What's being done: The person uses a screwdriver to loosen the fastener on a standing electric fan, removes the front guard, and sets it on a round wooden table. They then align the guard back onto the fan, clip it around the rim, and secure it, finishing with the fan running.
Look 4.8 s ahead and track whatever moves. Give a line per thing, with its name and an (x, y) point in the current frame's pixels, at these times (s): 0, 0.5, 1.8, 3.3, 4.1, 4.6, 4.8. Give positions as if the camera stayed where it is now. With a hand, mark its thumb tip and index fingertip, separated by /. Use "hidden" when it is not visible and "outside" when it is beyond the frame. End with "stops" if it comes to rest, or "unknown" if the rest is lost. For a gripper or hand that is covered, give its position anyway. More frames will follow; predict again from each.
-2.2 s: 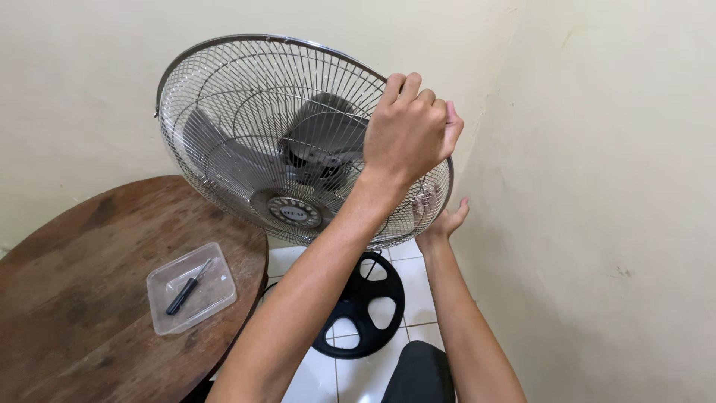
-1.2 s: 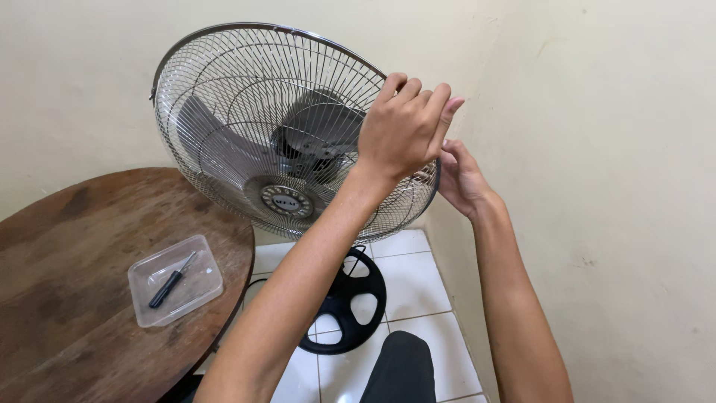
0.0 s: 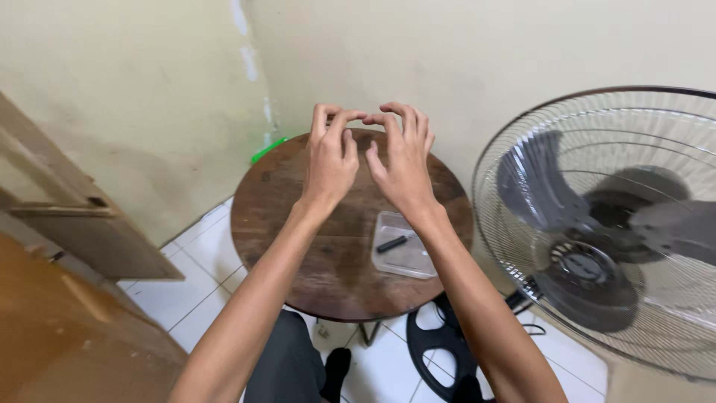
standing fan with round wire guard: (610, 229) (610, 229) (645, 238) (665, 247) (686, 248) (667, 245) (666, 239)
left hand: (347, 133)/(361, 114) (292, 141)/(296, 119) (492, 141)/(506, 158) (533, 203)/(549, 199) (464, 236)/(475, 245) (511, 175)/(547, 188) (574, 155)/(582, 145)
right hand: (371, 148)/(370, 119) (332, 150)/(333, 121) (601, 101)/(648, 127) (708, 127)/(682, 142) outside outside/(710, 129) (713, 105)/(703, 127)

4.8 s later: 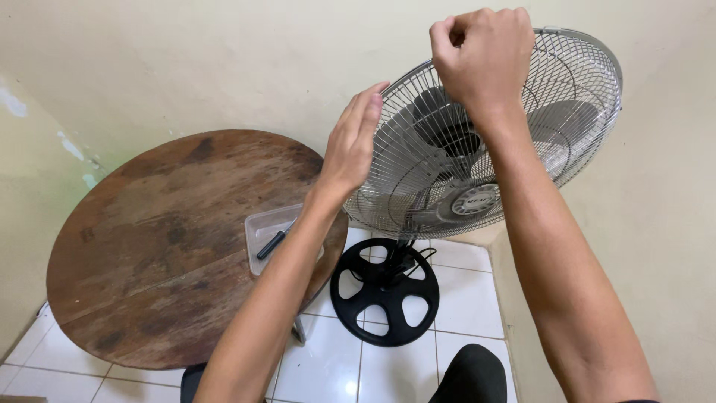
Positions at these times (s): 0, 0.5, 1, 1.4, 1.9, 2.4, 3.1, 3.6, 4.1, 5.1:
standing fan with round wire guard: (475, 143) (463, 150) (462, 150) (451, 144) (450, 141) (452, 141) (464, 149) (460, 151) (459, 155) (474, 152)
left hand: (369, 98)/(380, 86) (399, 93)/(379, 70) (534, 46)/(524, 27) (488, 11)/(475, 33) (448, 2)/(457, 18) outside/(460, 19) (460, 100)/(449, 36) (476, 116)/(458, 44) (463, 104)/(440, 53) (361, 115)/(374, 96)
right hand: (452, 24)/(454, 45) (500, 28)/(486, 26) (558, 26)/(547, 50) (605, 97)/(559, 101) (574, 163)/(536, 118) (587, 156)/(578, 111) (481, 111)/(526, 47) (503, 116)/(534, 46) (491, 74)/(502, 53) (549, 48)/(533, 42)

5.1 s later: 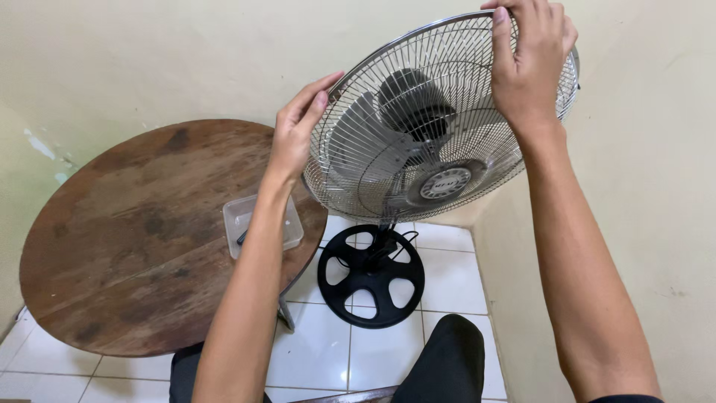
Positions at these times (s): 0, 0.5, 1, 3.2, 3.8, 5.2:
standing fan with round wire guard: (439, 125) (447, 130) (440, 122) (458, 133) (455, 140) (437, 116)
left hand: (326, 92)/(340, 74) (368, 139)/(385, 117) (401, 127)/(402, 101) (416, 230)/(402, 173) (426, 202)/(405, 154) (308, 75)/(322, 69)
right hand: (503, 16)/(489, 12) (494, 24)/(481, 18) (435, 49)/(419, 68) (499, 58)/(509, 74) (485, 59)/(497, 55) (485, 67)/(524, 9)

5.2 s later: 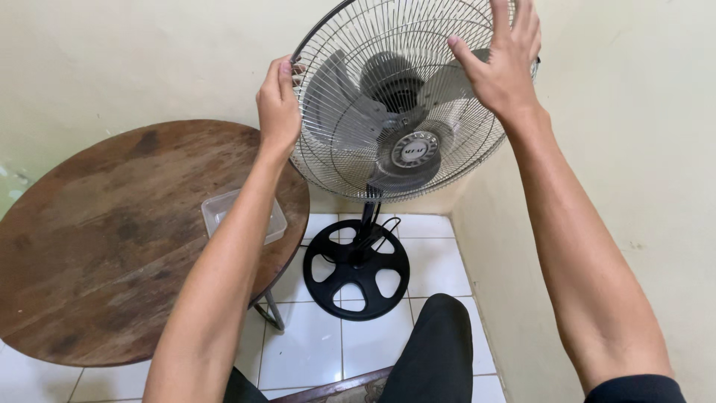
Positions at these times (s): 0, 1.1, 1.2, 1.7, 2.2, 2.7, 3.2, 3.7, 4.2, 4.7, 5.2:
standing fan with round wire guard: (409, 95) (396, 97) (399, 95) (395, 98) (383, 96) (381, 93) (394, 89) (397, 86) (401, 91) (399, 97) (395, 97)
left hand: (284, 62)/(296, 57) outside/(439, 1) outside/(436, 2) outside (484, 44)/(469, 53) (488, 42)/(477, 54) (490, 39)/(480, 52) (484, 46)/(484, 62) (461, 14)/outside (455, 28)/outside (447, 24)/outside
right hand: (450, 46)/outside (513, 102)/(476, 95) (506, 113)/(469, 97) (491, 111)/(457, 90) (504, 155)/(467, 136) (499, 170)/(474, 154) (632, 46)/(599, 18) (532, 30)/(499, 24) (519, 11)/(468, 29) (506, 93)/(480, 61) (493, 98)/(479, 67)

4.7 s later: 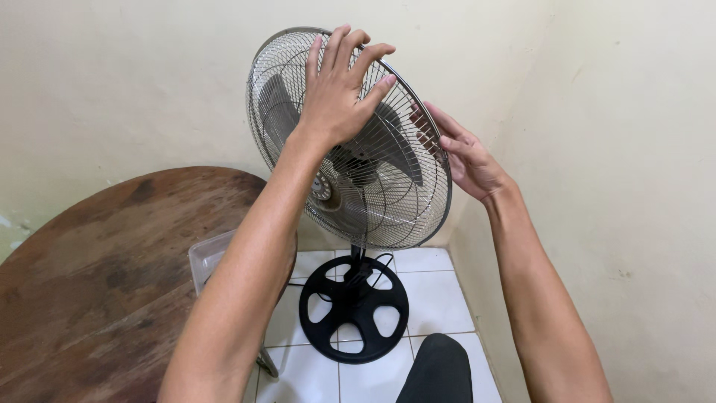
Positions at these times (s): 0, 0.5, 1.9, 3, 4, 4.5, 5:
standing fan with round wire guard: (349, 143) (347, 144) (365, 146) (370, 146) (382, 151) (386, 152) (369, 147)
left hand: (392, 80)/(390, 50) (384, 77)/(381, 50) (321, 75)/(302, 43) (270, 157)/(294, 144) (294, 164)/(314, 151) (285, 154)/(305, 148) (303, 59)/(308, 47)
right hand: (444, 136)/(424, 106) (436, 139)/(426, 110) (479, 83)/(457, 83) (341, 71)/(330, 84) (359, 75)/(348, 88) (406, 64)/(411, 39) (377, 94)/(399, 30)

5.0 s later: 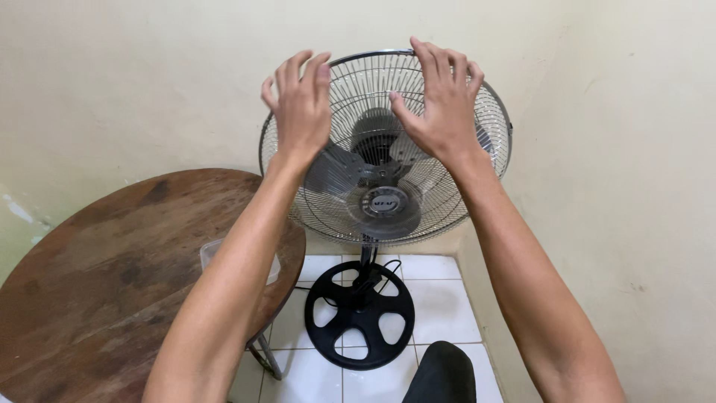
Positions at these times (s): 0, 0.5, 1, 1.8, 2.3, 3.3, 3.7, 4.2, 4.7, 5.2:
left hand: (323, 67)/(327, 56) (396, 64)/(395, 55) (394, 62)/(396, 56) (395, 70)/(399, 63) (382, 70)/(388, 62) (387, 71)/(393, 60) (384, 74)/(391, 61) (386, 75)/(393, 61) (395, 83)/(395, 56) (272, 117)/(278, 109)
right hand: (394, 102)/(416, 42) (446, 81)/(454, 79) (553, 67)/(514, 64) (546, 66)/(527, 57) (483, 134)/(456, 115) (494, 227)/(472, 212) (528, 160)/(500, 151) (521, 64)/(502, 66) (416, 56)/(413, 70) (443, 54)/(431, 62)

